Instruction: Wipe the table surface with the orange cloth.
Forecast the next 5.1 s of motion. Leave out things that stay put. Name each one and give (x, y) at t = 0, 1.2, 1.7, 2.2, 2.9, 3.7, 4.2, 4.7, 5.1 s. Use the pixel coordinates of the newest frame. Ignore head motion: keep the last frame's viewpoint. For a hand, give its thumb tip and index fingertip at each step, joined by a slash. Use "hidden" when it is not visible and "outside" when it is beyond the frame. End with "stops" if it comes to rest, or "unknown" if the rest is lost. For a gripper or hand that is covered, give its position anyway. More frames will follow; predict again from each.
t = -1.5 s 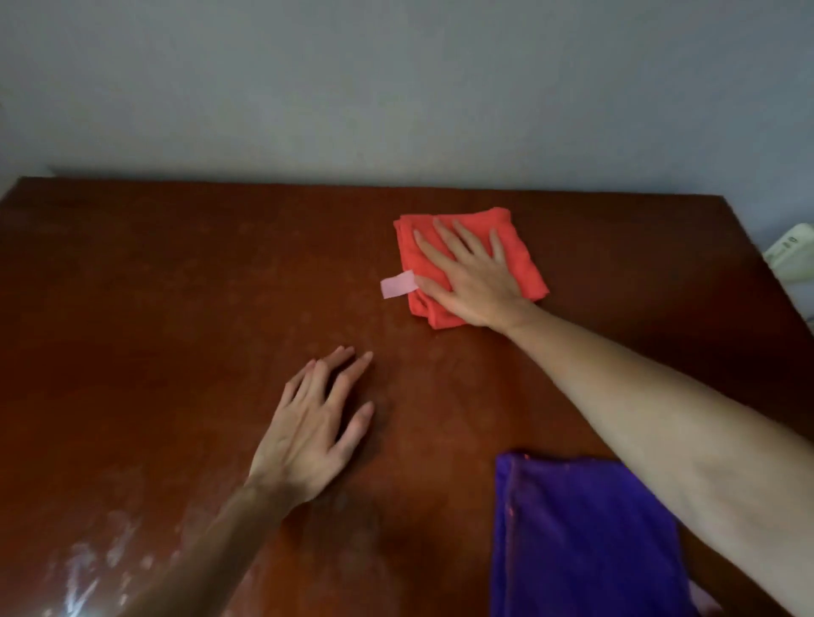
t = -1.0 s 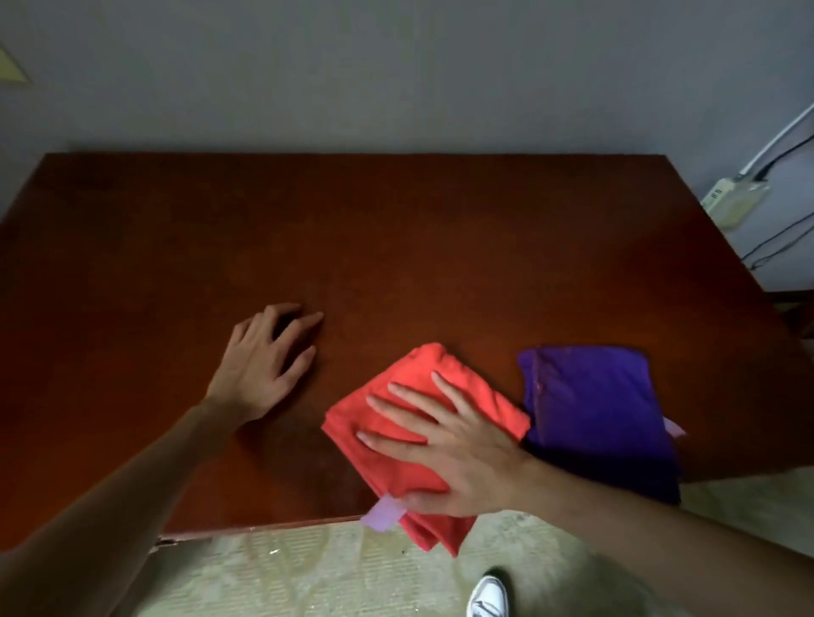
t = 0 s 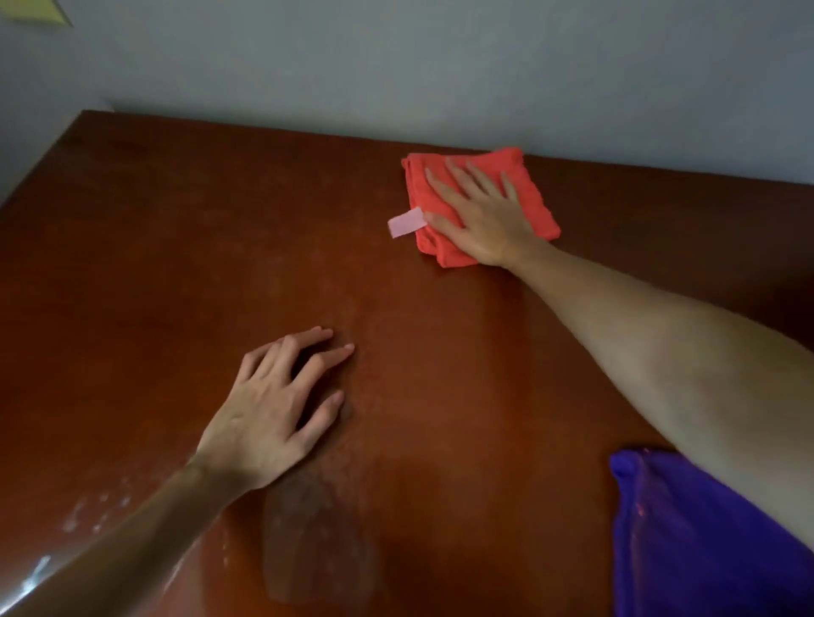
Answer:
folded orange cloth: (477, 206) (375, 176) (343, 255) (212, 528) (287, 182) (69, 514) (134, 344) (204, 153) (134, 239)
left hand: (341, 393)/(350, 349) (231, 371)/(227, 326) (205, 352)/(209, 318) (92, 402)/(122, 354) (80, 371)/(109, 324) outside/(16, 330) outside outside/(1, 324) outside
right hand: (430, 213)/(431, 172) (337, 192)/(333, 157) (284, 270)/(298, 218) (159, 573)/(147, 477) (249, 202)/(250, 165) outside (102, 385)/(86, 325) (162, 166)/(173, 130) (77, 263)/(102, 212)

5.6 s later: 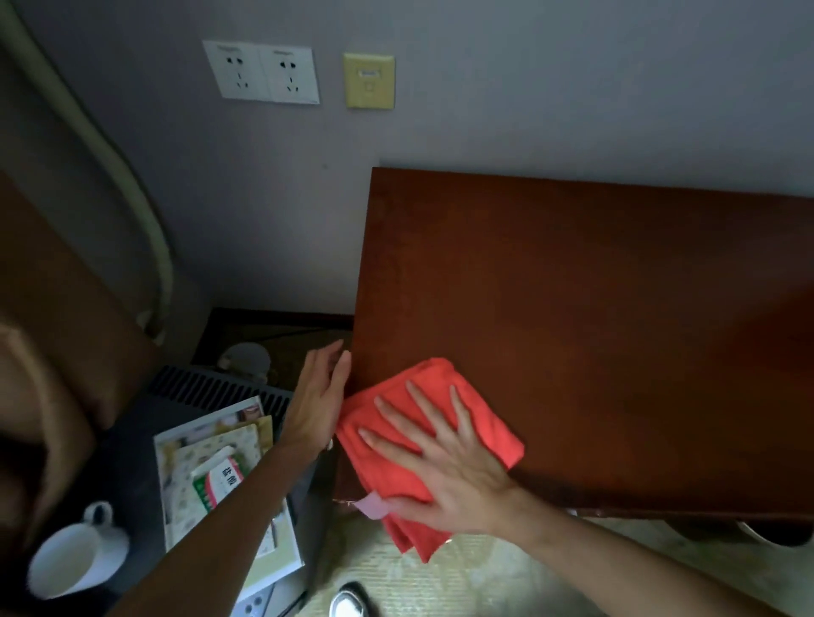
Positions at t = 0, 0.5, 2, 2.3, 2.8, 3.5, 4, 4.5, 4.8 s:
folded orange cloth: (429, 450) (409, 271) (403, 452) (397, 293) (395, 378) (389, 402) (411, 192) (443, 236) (482, 413)
left hand: (344, 354)/(344, 341) (329, 312)/(330, 300) (375, 411)/(360, 385) (380, 348)/(378, 320) (312, 413)/(316, 419) (329, 337)/(330, 321) (391, 307)/(373, 287) (389, 308)/(373, 292) (399, 326)/(390, 306)
right hand: (388, 501)/(369, 427) (378, 295)/(368, 256) (400, 406)/(406, 368) (424, 352)/(446, 325) (336, 400)/(327, 361) (358, 439)/(342, 376) (386, 201)/(384, 174) (413, 243)/(424, 214) (450, 447)/(445, 380)

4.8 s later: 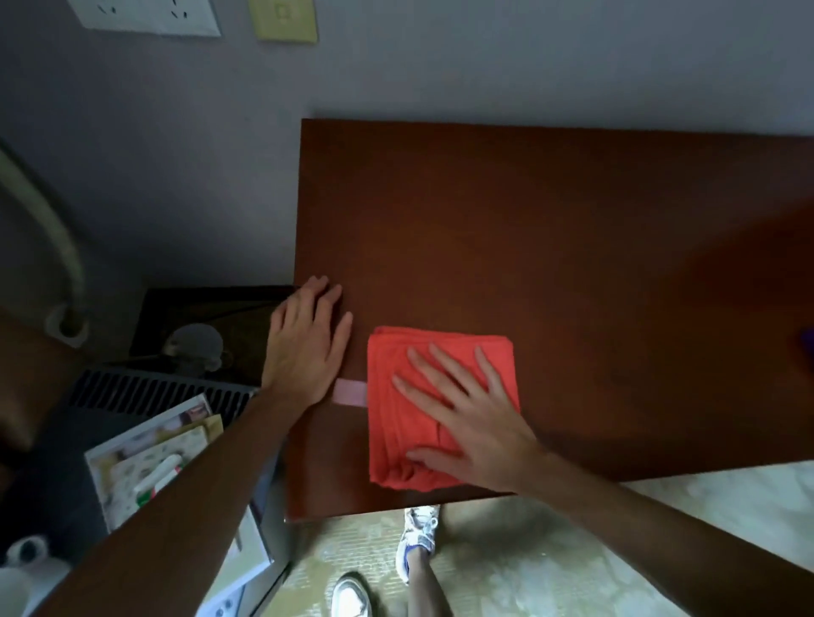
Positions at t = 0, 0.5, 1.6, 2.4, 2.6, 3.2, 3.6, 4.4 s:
folded orange cloth: (443, 407) (449, 225) (544, 434) (534, 150) (548, 171) (656, 434) (642, 362) (648, 207)
left hand: (345, 316)/(334, 292) (365, 309)/(350, 276) (426, 347)/(417, 322) (460, 322)/(460, 289) (459, 320)/(459, 288) (544, 335)/(539, 312) (535, 295)/(519, 272) (567, 297)/(557, 266)
right hand: (410, 447)/(401, 374) (434, 248)/(415, 206) (525, 483)/(499, 411) (515, 161)/(503, 129) (525, 177)/(519, 144) (642, 475)/(616, 406) (639, 401)/(606, 348) (629, 209)/(617, 175)

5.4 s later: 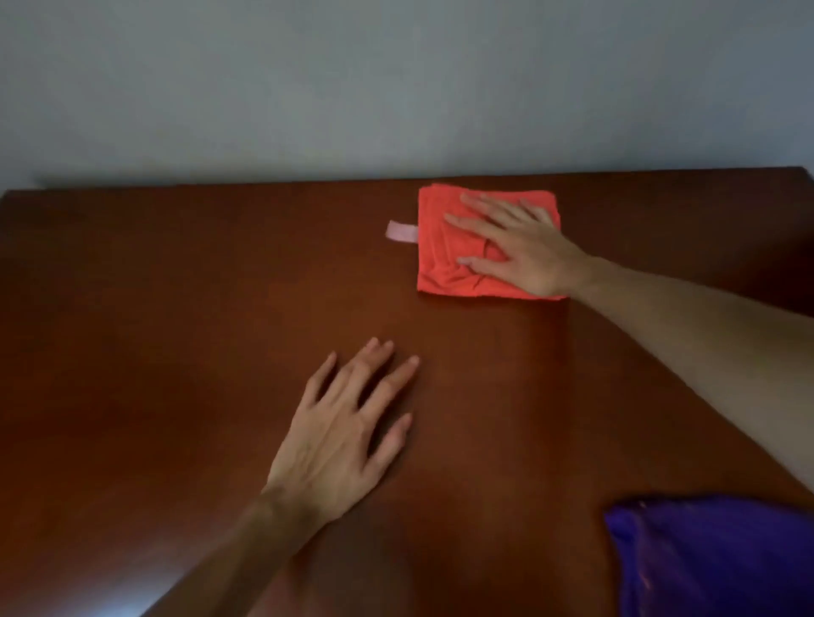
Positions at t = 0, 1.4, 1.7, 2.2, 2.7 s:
folded orange cloth: (490, 243) (628, 218) (635, 208) outside (805, 232)
left hand: (403, 415)/(407, 360) (576, 370)/(568, 327) (581, 366)/(573, 322) (634, 377)/(603, 347) (700, 360)/(676, 315)
right hand: (462, 264)/(449, 218) (612, 231)/(587, 193) (621, 217)/(596, 179) (809, 440)/(776, 362) (784, 251)/(756, 208)

